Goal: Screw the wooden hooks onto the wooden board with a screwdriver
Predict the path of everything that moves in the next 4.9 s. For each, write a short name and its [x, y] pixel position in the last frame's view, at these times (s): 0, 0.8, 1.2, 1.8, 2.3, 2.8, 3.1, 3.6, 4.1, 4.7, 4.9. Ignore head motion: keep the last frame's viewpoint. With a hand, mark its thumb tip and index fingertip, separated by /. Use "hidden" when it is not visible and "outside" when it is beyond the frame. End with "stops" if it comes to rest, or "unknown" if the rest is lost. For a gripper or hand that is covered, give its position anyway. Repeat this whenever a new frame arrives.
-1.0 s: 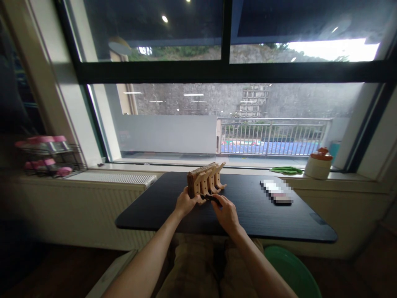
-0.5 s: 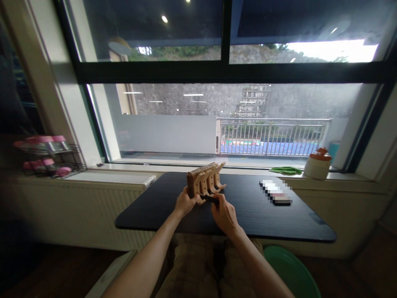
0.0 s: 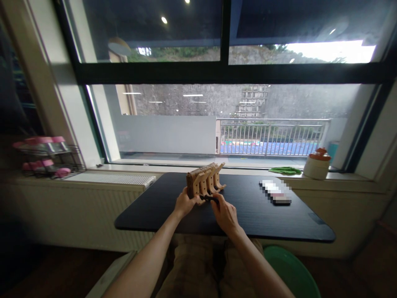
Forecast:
black-handled screwdriver: [210, 198] [211, 199] [210, 200] [211, 198] [211, 200] [211, 200] [211, 200] [211, 202] [220, 193] stops
left hand: [197, 195]/[192, 189] [197, 195]/[192, 189] [197, 195]/[192, 189] [197, 195]/[192, 189] [197, 195]/[192, 189] [197, 195]/[192, 188] [197, 195]/[192, 189] [198, 196]/[193, 189] [197, 191]/[194, 187] [188, 183]/[186, 190] [186, 185]/[185, 192]
right hand: [215, 203]/[214, 197] [215, 203]/[214, 197] [215, 204]/[215, 201] [216, 204]/[216, 194] [214, 205]/[213, 200] [215, 203]/[215, 203] [215, 204]/[214, 197] [213, 205]/[212, 203] [224, 197]/[221, 197] [227, 195]/[223, 197] [227, 195]/[223, 197]

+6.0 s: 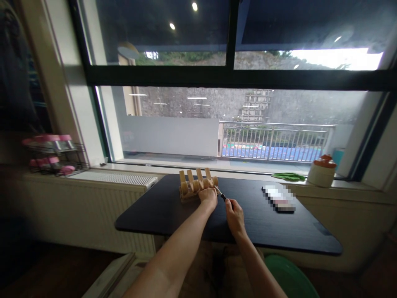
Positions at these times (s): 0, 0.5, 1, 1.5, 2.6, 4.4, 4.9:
left hand: [220, 193]/[217, 189] [219, 193]/[216, 190] [202, 186]/[202, 185] [203, 187]/[202, 185] [213, 180]/[215, 179] unknown
right hand: [229, 200]/[225, 202] [228, 200]/[225, 202] [223, 202]/[219, 202] stops

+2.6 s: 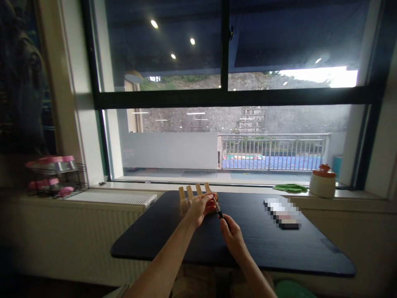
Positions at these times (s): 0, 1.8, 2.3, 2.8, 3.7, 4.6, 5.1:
wooden board with hooks: [194, 199] hidden [205, 202] [208, 205] [215, 211] stops
black-handled screwdriver: [220, 214] [221, 213] [221, 214] [221, 214] [239, 224] [234, 220] [228, 225]
right hand: [224, 221]/[219, 218] [224, 221]/[220, 218] [224, 221]/[220, 218] [223, 221]/[219, 219] [244, 228]/[239, 231] [237, 225]/[234, 226] [232, 229]/[228, 224]

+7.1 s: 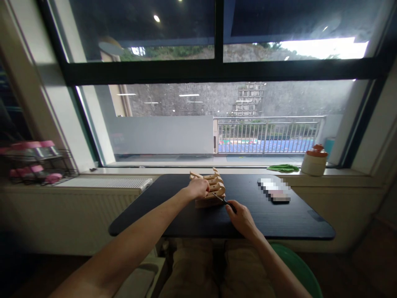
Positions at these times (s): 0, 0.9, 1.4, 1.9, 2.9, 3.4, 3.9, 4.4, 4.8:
black-handled screwdriver: [225, 202] [226, 183] [217, 180] [214, 178] [206, 176] stops
right hand: [228, 206]/[226, 203] [226, 184]/[225, 181] [215, 181]/[215, 180] [213, 180]/[213, 179] [203, 175]/[206, 172] [203, 173]/[204, 170] [202, 174]/[203, 170] [203, 173]/[206, 174] [202, 172]/[207, 172]

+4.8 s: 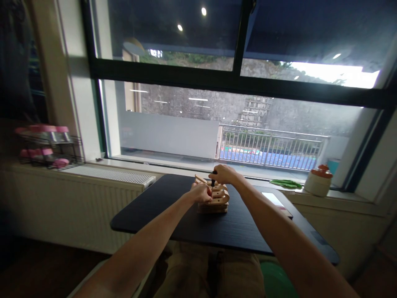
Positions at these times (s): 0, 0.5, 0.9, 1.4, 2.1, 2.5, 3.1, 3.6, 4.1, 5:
black-handled screwdriver: [213, 180] [213, 180] [214, 181] [214, 180] [212, 181] [212, 180] [212, 179] [212, 180] [212, 181] [213, 220]
right hand: [210, 177]/[215, 177] [211, 176]/[215, 179] [213, 177]/[214, 179] [213, 176]/[213, 176] [211, 175]/[212, 176] [214, 174]/[211, 173] [214, 173]/[211, 172] [211, 174]/[213, 173] [211, 175]/[216, 174] [214, 226]/[216, 222]

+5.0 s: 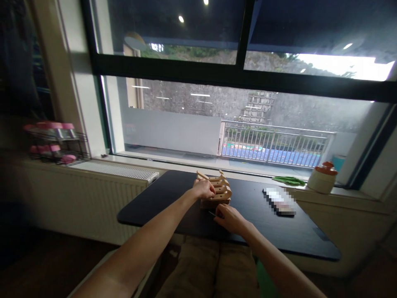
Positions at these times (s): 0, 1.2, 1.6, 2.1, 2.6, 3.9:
black-handled screwdriver: [215, 215] [225, 179] [226, 182] [225, 181] [218, 179] [215, 178]
left hand: [214, 196]/[215, 196] [213, 196]/[215, 197] [213, 196]/[214, 197] [214, 197]/[213, 198] [214, 196]/[214, 197] [218, 191]/[217, 188]
right hand: [217, 221]/[218, 217] [224, 179]/[224, 179] [224, 183]/[224, 182] [223, 183]/[223, 182] [217, 177]/[217, 177] [214, 175]/[213, 174]

